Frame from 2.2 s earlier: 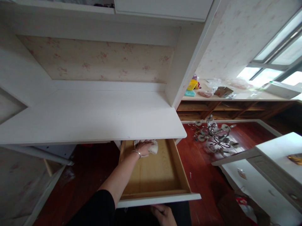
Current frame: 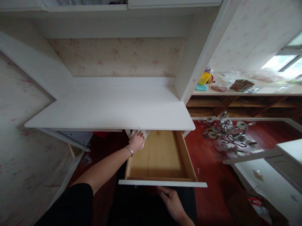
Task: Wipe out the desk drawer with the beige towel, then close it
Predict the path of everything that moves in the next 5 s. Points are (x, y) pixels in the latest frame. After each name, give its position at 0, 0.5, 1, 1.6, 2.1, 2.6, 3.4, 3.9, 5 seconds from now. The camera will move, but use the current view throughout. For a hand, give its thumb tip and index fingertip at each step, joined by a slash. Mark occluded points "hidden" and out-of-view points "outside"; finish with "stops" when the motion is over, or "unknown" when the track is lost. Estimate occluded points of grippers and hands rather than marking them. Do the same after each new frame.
beige patterned towel: (140, 134) (147, 142) (152, 144) (158, 146) (154, 142) (141, 138) (140, 139) (137, 156) (178, 176)
left hand: (142, 141)/(145, 142) (146, 144)/(148, 140) (149, 143)/(153, 136) (152, 155)/(156, 150) (151, 144)/(153, 145) (138, 140)/(141, 137) (133, 142)/(134, 138) (130, 161)/(133, 156) (178, 184)/(170, 178)

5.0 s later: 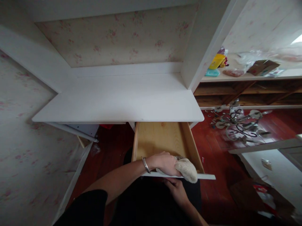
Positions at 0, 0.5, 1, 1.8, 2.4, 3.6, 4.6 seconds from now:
beige patterned towel: (185, 169) (191, 169) (198, 170) (166, 149) (173, 134) (176, 132) (185, 161)
right hand: (165, 179)/(161, 179) (165, 180)/(160, 178) (199, 181)/(187, 159) (178, 146)/(166, 143) (181, 137)/(175, 136) (183, 130)/(181, 127) (203, 167)/(192, 158)

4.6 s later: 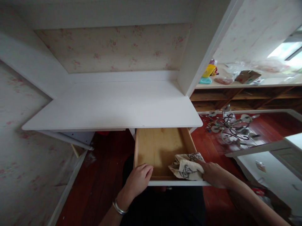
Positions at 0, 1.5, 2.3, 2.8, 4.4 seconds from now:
beige patterned towel: (188, 167) (152, 167) (179, 163) (190, 154) (178, 174)
left hand: (151, 168)/(154, 170) (135, 162)/(137, 162) (138, 161)/(140, 160) (141, 160)/(142, 162) (164, 161)/(164, 156)
right hand: (206, 173)/(194, 164) (165, 174)/(158, 168) (194, 171)/(187, 164) (195, 157)/(193, 152) (198, 173)/(189, 160)

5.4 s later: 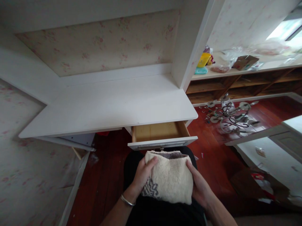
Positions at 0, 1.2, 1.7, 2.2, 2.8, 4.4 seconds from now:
beige patterned towel: (169, 176) (192, 147) (181, 129) (169, 131) (170, 127) hidden
wooden drawer with white front: (160, 134) (157, 128) (152, 127) stops
left hand: (157, 158)/(158, 156) (147, 131)/(149, 127) (120, 115)/(122, 114) (117, 116)/(118, 116) (117, 116)/(118, 117) (117, 118)/(118, 119)
right hand: (187, 164)/(180, 165) (200, 144)/(197, 141) (185, 124)/(184, 123) (172, 126)/(171, 124) (174, 122)/(172, 120) unknown

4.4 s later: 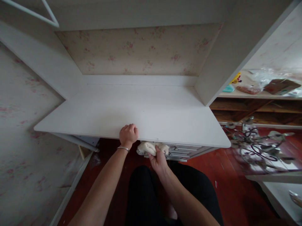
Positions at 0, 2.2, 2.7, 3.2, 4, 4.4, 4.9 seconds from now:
beige patterned towel: hidden (179, 158) (246, 102) (165, 117) (166, 113) stops

